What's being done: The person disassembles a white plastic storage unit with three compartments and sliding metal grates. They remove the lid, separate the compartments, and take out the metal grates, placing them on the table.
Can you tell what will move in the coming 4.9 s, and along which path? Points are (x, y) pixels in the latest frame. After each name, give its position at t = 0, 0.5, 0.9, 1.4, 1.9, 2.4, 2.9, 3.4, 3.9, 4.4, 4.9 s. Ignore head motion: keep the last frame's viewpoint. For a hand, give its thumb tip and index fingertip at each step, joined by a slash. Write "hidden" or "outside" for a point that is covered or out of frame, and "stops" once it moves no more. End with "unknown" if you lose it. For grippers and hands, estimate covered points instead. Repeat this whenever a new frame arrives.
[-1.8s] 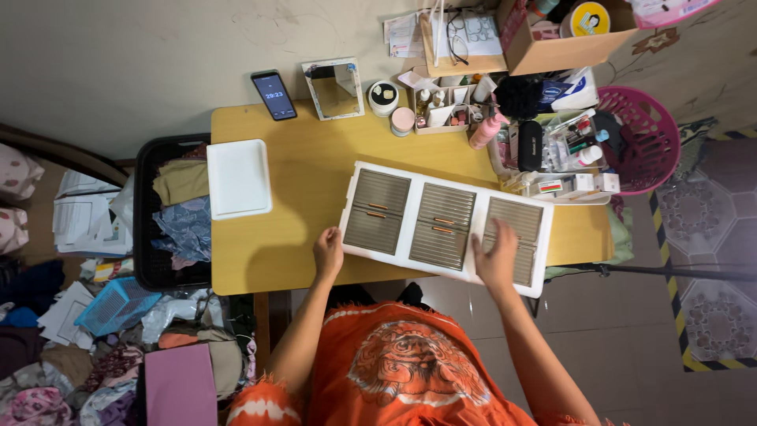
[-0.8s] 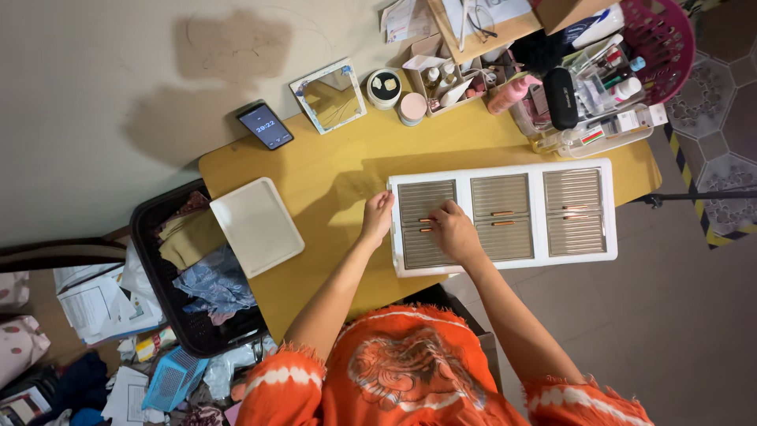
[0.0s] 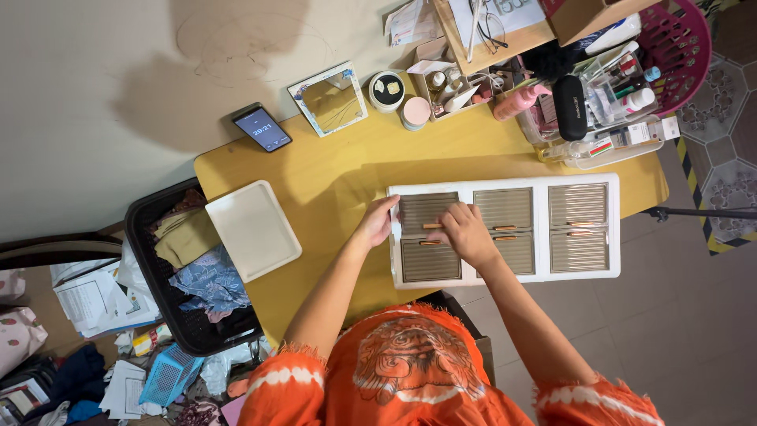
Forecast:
white plastic compartment with ribbed doors: (428, 237) (430, 235) (430, 235) (427, 235) (429, 236) (426, 237) (428, 235) (431, 236) (432, 235) (427, 229) (435, 206)
left hand: (396, 196)/(404, 201) (396, 196)/(403, 202) (397, 196)/(402, 200) (398, 196)/(403, 203) (400, 197)/(401, 206) (398, 197)/(402, 205) (397, 196)/(404, 201) (401, 197)/(403, 204) (405, 209)/(409, 216) (401, 201)/(406, 204) (424, 167)/(425, 171)
right hand: (429, 237)/(440, 220) (455, 212)/(453, 195) (451, 210)/(444, 195) (450, 206)/(444, 195) (451, 206)/(443, 194) (449, 208)/(443, 195) (453, 219)/(443, 199) (445, 241)/(448, 206) (447, 239)/(445, 212) (458, 232)/(469, 203) (489, 216)/(533, 169)

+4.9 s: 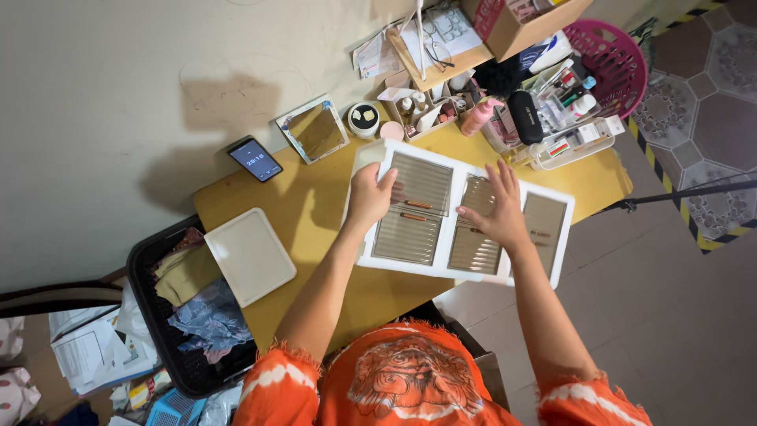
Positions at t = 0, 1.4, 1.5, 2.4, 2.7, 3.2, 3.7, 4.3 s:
white plastic storage unit with ribbed doors: (479, 222) (477, 232) (471, 225) (474, 205) (465, 195) (465, 195) (458, 199) (461, 207)
white plastic compartment with ribbed doors: (409, 208) (456, 153) (460, 149) (490, 167) (485, 168) (485, 168) (487, 176) (491, 184)
left hand: (394, 172)/(395, 177) (547, 152)/(530, 148) (552, 160)/(537, 156) (551, 226)/(560, 208) (534, 277)/(530, 250) (387, 211)/(368, 186) (394, 198)/(380, 165) (382, 182)/(399, 172)
right hand: (458, 212)/(489, 166) (512, 206)/(534, 172) (509, 207)/(529, 175) (512, 228)/(522, 203) (548, 243)/(566, 211) (471, 198)/(464, 139) (415, 153)/(421, 140) (414, 163)/(403, 149)

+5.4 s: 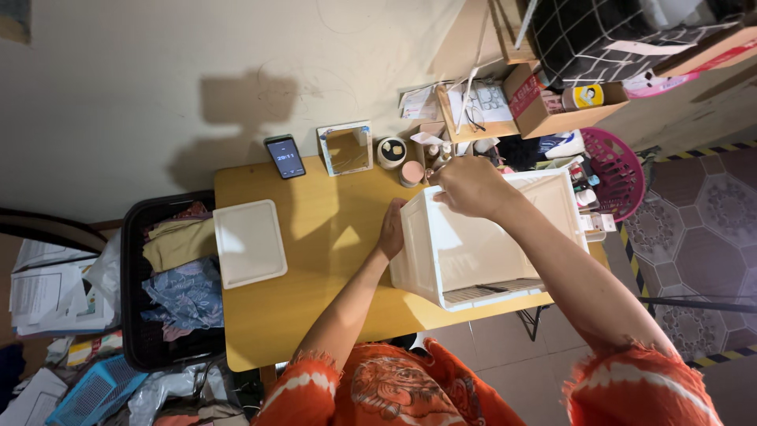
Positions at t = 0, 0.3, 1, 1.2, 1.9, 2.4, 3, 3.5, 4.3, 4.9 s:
white plastic storage unit with ribbed doors: (459, 248) (463, 249) (470, 243) (467, 240) (464, 240) (467, 245) (469, 248) (477, 252) (481, 248) (485, 247)
white plastic compartment with ribbed doors: (499, 239) (502, 238) (502, 230) (500, 227) (481, 222) (486, 226) (490, 227) (503, 230) (509, 226) (511, 235)
left hand: (396, 203)/(410, 209) (399, 204)/(410, 208) (401, 213)/(413, 227) (408, 212)/(420, 221) (404, 211)/(424, 207) (404, 212)/(430, 209) (407, 209)/(426, 207) (412, 214)/(432, 204) (417, 215)/(438, 206) (400, 209)/(422, 226)
right hand: (439, 201)/(438, 187) (447, 198)/(448, 184) (448, 189)/(452, 176) (468, 198)/(462, 146) (525, 234)/(510, 225) (534, 228)/(505, 234) (567, 300)/(601, 265) (528, 293)/(571, 286) (543, 286)/(579, 276) (578, 285)/(596, 254)

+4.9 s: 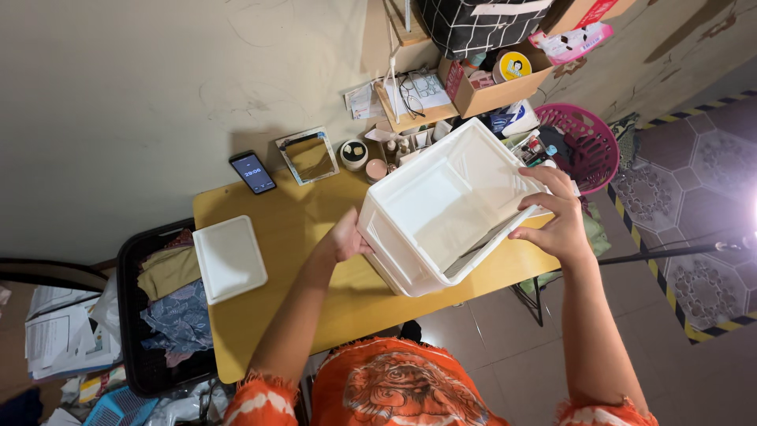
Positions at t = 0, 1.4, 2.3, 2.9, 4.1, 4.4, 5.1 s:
white plastic storage unit with ribbed doors: (444, 225) (438, 215) (448, 223) (441, 241) hidden hidden hidden
white plastic compartment with ribbed doors: (457, 206) (460, 214) (464, 214) (454, 242) (442, 258) (444, 259) (445, 264)
left hand: (356, 201)/(383, 215) (391, 247)/(400, 257) (383, 176)/(395, 174) (376, 199)/(391, 196) (396, 195)/(411, 199) (397, 195)/(412, 200) (388, 180)/(398, 184)
right hand: (506, 238)/(523, 207) (505, 258)/(488, 253) (504, 203)/(492, 200) (462, 212)/(464, 201) (444, 219)/(457, 213) stops

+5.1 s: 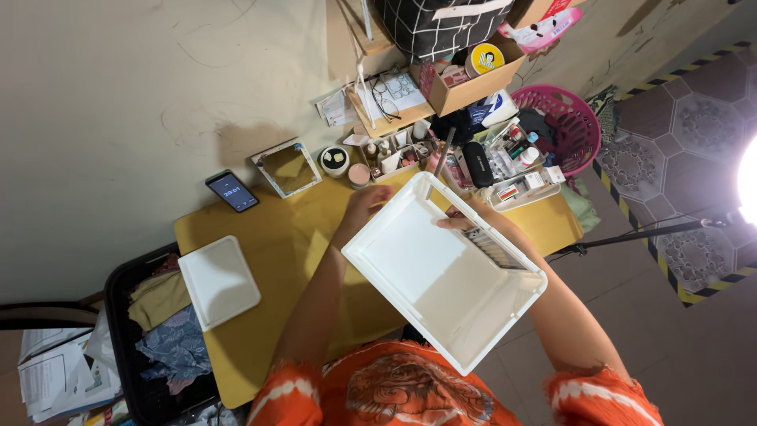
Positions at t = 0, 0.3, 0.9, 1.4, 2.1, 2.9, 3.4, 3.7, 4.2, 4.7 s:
white plastic storage unit with ribbed doors: hidden hidden (423, 271) (440, 290) (423, 263) stops
white plastic compartment with ribbed doors: (445, 271) (445, 269) (445, 239) (429, 244) (392, 246) (356, 289) (294, 299) (279, 295) (289, 274) (285, 256)
left hand: (377, 191)/(388, 194) (356, 235)/(369, 234) (351, 204)/(368, 201) (356, 245)/(385, 231) (341, 242)/(363, 226) (294, 307)/(314, 294) (246, 310)/(262, 292) (208, 301)/(230, 278) (234, 287)/(255, 269) (251, 274)/(270, 260)
right hand: (440, 226)/(447, 221) (441, 221)/(444, 223) (439, 207)/(444, 206) (453, 205)/(458, 204) (455, 226)/(449, 189) (411, 246)/(395, 242) (350, 265)/(337, 263) (345, 258)/(329, 263) (334, 251)/(326, 254) (320, 235)/(313, 244)

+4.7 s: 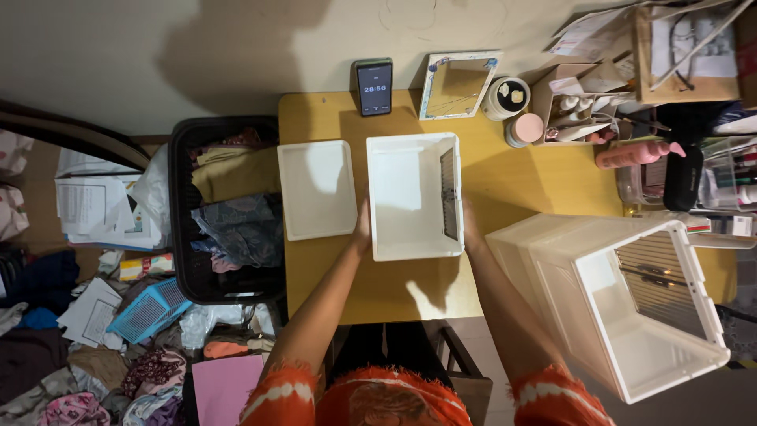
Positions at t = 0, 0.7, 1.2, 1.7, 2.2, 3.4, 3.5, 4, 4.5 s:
white plastic storage unit with ribbed doors: (609, 302) (609, 302) (609, 302) (609, 302) (609, 302) (618, 305) (615, 305) (615, 304) (650, 334)
left hand: (366, 197)/(389, 190) (364, 179)/(383, 177) (351, 187)/(345, 168) (465, 232)/(460, 199) (501, 257)/(494, 224) (525, 293)/(516, 240) (524, 292)/(518, 244) (520, 289)/(520, 242) (549, 270)/(555, 247)
right hand: (455, 188)/(439, 192) (445, 178)/(431, 177) (483, 237)/(481, 227) (517, 302)/(520, 284) (573, 317)/(615, 305) (547, 280)/(551, 282) (547, 281)/(551, 282) (548, 280)/(552, 286) (618, 321)/(619, 302)

